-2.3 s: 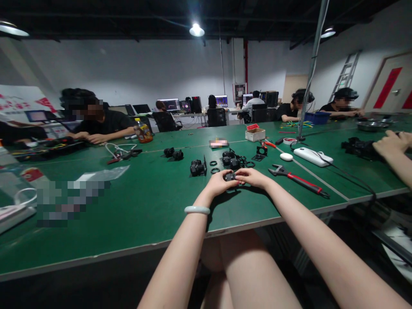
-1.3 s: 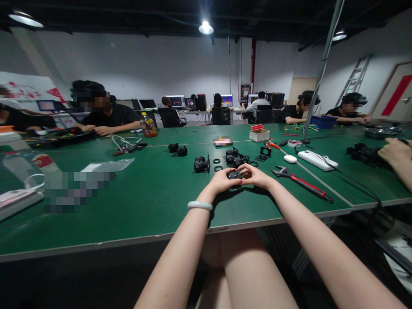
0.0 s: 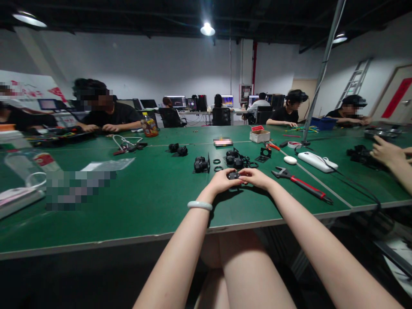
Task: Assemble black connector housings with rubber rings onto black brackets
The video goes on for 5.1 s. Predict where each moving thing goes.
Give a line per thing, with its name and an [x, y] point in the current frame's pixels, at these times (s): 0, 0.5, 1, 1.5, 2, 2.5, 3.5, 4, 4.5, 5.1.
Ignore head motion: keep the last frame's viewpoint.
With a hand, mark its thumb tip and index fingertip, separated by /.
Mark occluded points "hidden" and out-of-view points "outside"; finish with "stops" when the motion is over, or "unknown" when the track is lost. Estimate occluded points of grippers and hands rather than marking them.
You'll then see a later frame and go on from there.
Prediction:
right hand: [240, 180]/[237, 176] [240, 177]/[237, 175] [249, 170]/[242, 166] [249, 175]/[243, 169] [247, 178]/[242, 171] [241, 181]/[241, 172] [241, 182]/[241, 172] [241, 181]/[240, 173] [240, 185]/[240, 174] [239, 184]/[238, 175]

